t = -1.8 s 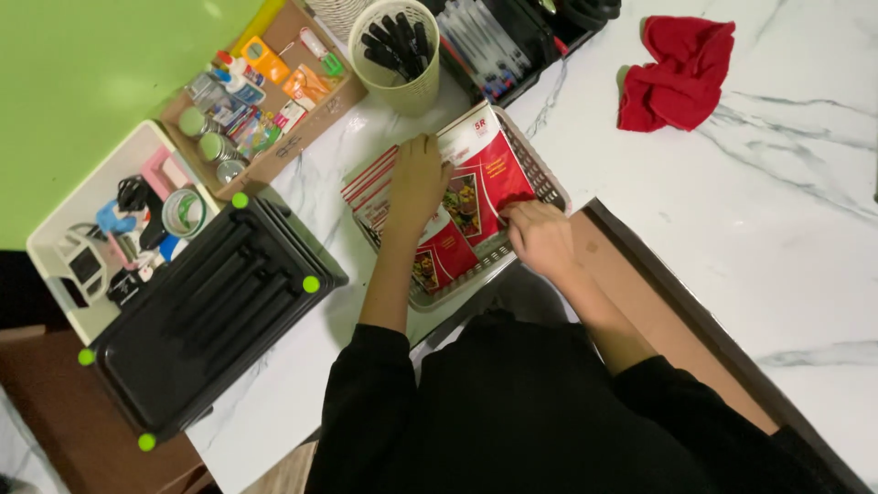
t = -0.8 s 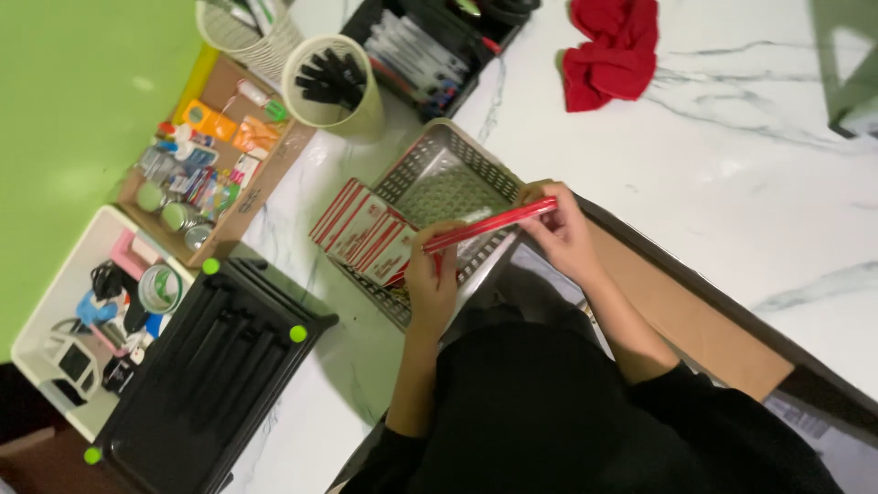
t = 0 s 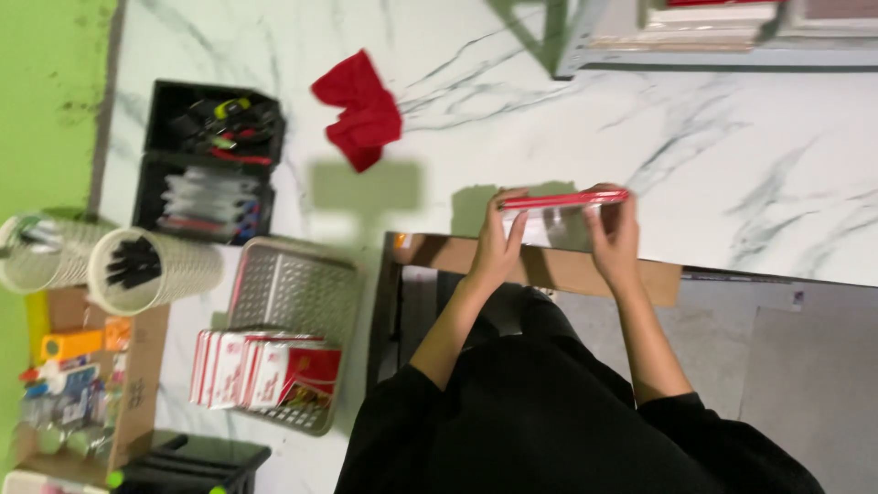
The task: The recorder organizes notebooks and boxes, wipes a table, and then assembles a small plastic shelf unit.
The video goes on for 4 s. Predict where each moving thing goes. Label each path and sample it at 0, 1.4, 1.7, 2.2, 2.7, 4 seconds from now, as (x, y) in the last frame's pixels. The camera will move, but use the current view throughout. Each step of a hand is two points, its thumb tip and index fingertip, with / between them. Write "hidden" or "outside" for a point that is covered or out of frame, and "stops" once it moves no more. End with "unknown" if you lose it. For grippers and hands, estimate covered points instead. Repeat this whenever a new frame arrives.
stack of large red photo paper packs: (562, 206) outside outside outside outside outside
left hand: (525, 214)/(516, 192) outside outside (683, 14)/outside (687, 3)/outside (670, 2)/outside
right hand: (587, 208)/(599, 189) outside outside (741, 28)/outside (744, 19)/outside outside

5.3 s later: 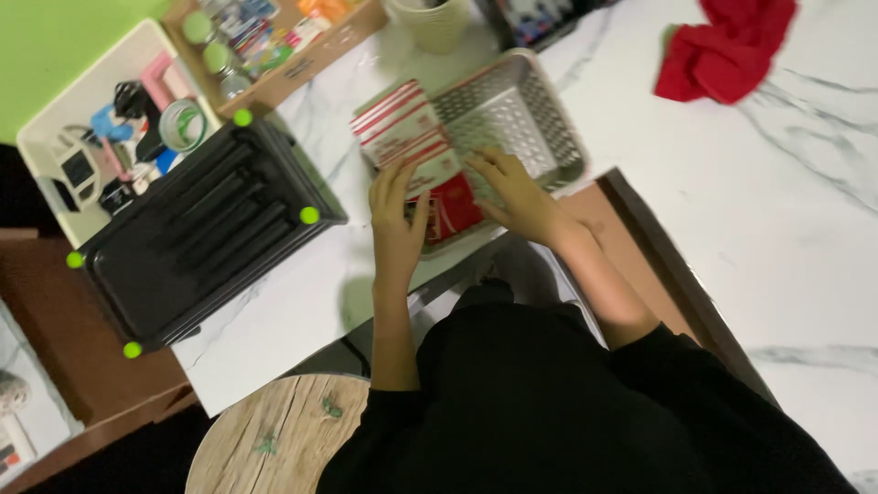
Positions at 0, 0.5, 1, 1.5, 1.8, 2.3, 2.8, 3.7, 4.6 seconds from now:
stack of medium red photo paper packs: (395, 126) (396, 123) (405, 125) (411, 128) (418, 114) (606, 147) (845, 282) (867, 305) outside
left hand: (425, 191)/(411, 162) (414, 198)/(382, 153) (385, 153)/(350, 131) (389, 151)/(359, 129) (386, 140)/(358, 115) (565, 162)/(558, 112) (802, 271)/(845, 230) (844, 270)/(850, 247) (860, 341)/(872, 313)
right hand: (479, 207)/(467, 160) (428, 199)/(402, 134) (418, 117)/(428, 85) (429, 128)/(428, 96) (439, 120)/(444, 77) (633, 170)/(668, 132) (853, 314)/outside (847, 330)/outside (876, 378)/outside

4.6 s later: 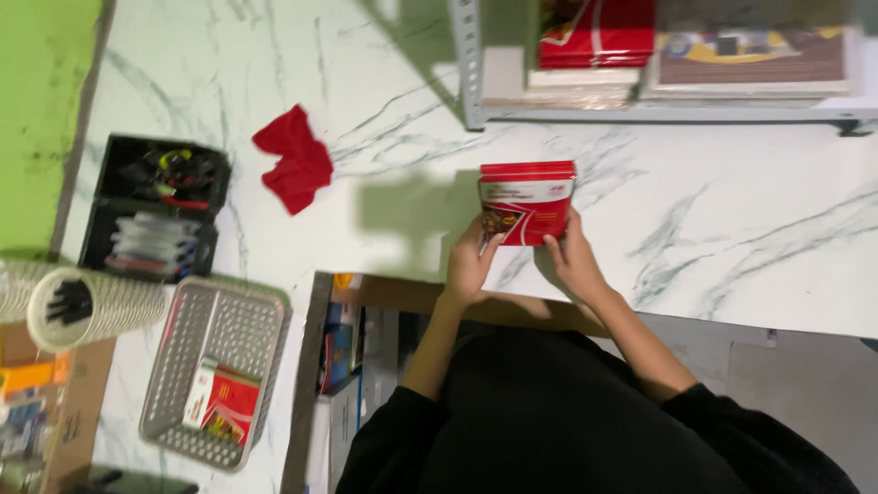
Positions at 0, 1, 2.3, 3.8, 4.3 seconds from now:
stack of medium red photo paper packs: (527, 203) (733, 10) (699, 22) (705, 39) (705, 39)
left hand: (501, 235)/(490, 213) (668, 73)/(672, 8) (659, 63)/(663, 7) (378, 280)/(359, 252) (203, 397)/(182, 385)
right hand: (547, 236)/(562, 201) (781, 6)/(773, 3) (745, 20)/(759, 3) (391, 271)/(373, 243) (237, 381)/(206, 368)

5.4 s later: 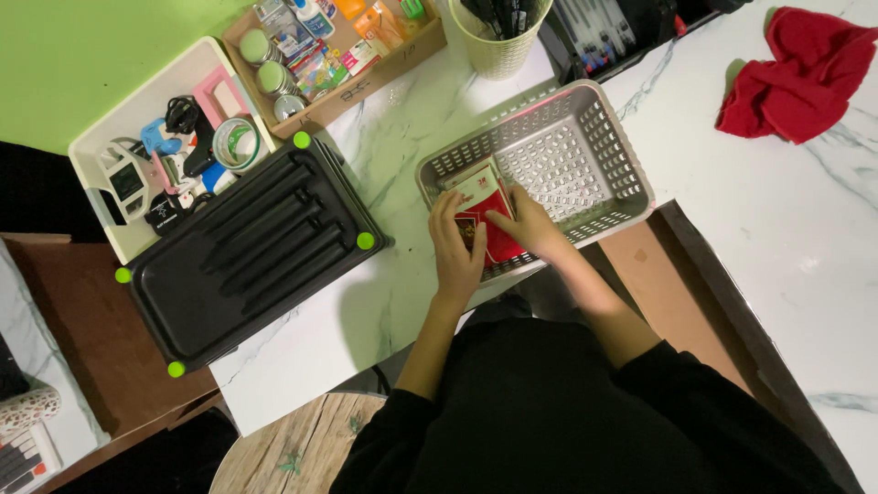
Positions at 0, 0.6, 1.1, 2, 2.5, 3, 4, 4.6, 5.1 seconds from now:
stack of small red photo paper packs: (483, 213) (597, 205) (848, 324) outside outside outside outside outside outside
left hand: (481, 224)/(456, 194) (595, 234)/(574, 191) (830, 335)/(833, 285) outside outside outside outside outside outside
right hand: (489, 215)/(502, 198) (634, 241)/(653, 198) (872, 361)/outside outside outside outside outside outside outside

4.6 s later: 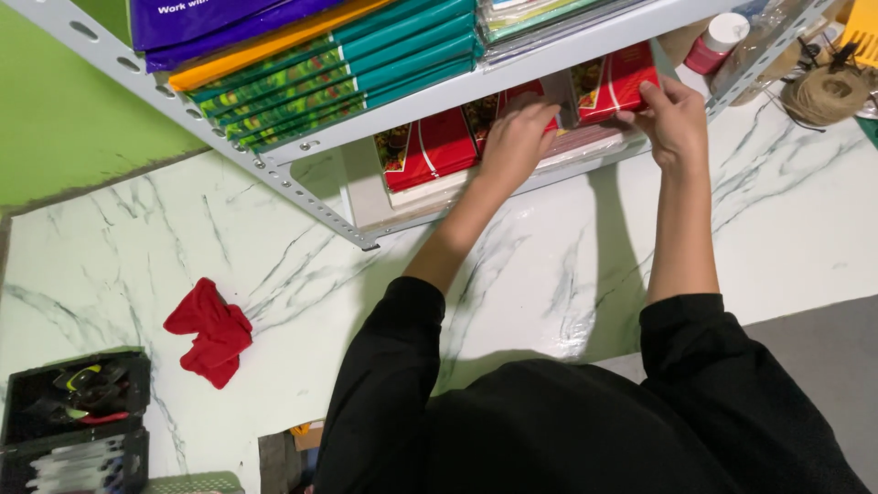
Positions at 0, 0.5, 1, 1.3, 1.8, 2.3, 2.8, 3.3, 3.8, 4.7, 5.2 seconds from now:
stack of small red photo paper packs: (613, 80) (585, 95) (582, 96) (582, 95) (581, 95) (581, 95) hidden hidden hidden hidden hidden
black organizer box with pens and tools: (74, 425) (74, 425) (74, 425) (74, 425) (74, 425) (74, 425) (74, 425) (74, 425) (74, 425) (60, 423) (55, 405)
left hand: (554, 133)/(555, 107) (555, 138)/(550, 109) (556, 137)/(552, 109) (555, 137)/(551, 108) (520, 171)/(518, 140) (355, 340)/(335, 323) outside outside outside outside outside
right hand: (646, 81)/(636, 75) (615, 84)/(604, 88) (613, 90)/(621, 75) (608, 94)/(624, 76) (535, 169)/(545, 124) (372, 344)/(341, 316) outside/(227, 493) outside outside outside (65, 492)/(42, 484)

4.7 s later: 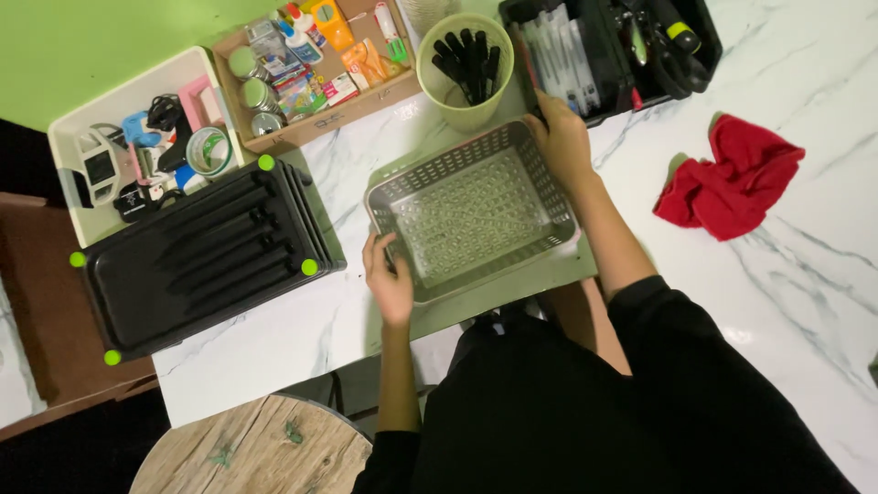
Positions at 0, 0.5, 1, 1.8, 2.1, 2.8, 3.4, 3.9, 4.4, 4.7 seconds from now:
grey perforated plastic basket: (471, 211) (492, 201) (492, 201) (492, 201) (492, 201) (492, 201) (492, 201) (494, 199) (590, 151) (669, 121)
cream cup of black markers: (465, 69) (465, 69) (467, 62) (460, 29) (452, 41) (457, 36) stops
black organizer box with pens and tools: (610, 48) (625, 25) (626, 14) outside outside outside outside stops
red cloth: (728, 178) (728, 178) (728, 178) (728, 178) (728, 178) (728, 178) (728, 178) (728, 178) (757, 162) (691, 191)
left hand: (396, 259)/(392, 235) (441, 192)/(418, 161) (466, 105)/(452, 96) (462, 73)/(449, 61) (451, 83)/(439, 70) (453, 78)/(442, 65) (428, 108)/(405, 75) (409, 224)/(395, 220) (480, 184)/(476, 173) (546, 176)/(541, 166)
right hand: (525, 118)/(537, 89) (546, 96)/(553, 66) (547, 100)/(553, 72) (524, 70)/(528, 27) (503, 44)/(502, 3) (489, 22)/outside (548, 78)/(547, 46) (574, 177)/(580, 163) (714, 168)/(725, 156) (691, 200)/(721, 172)

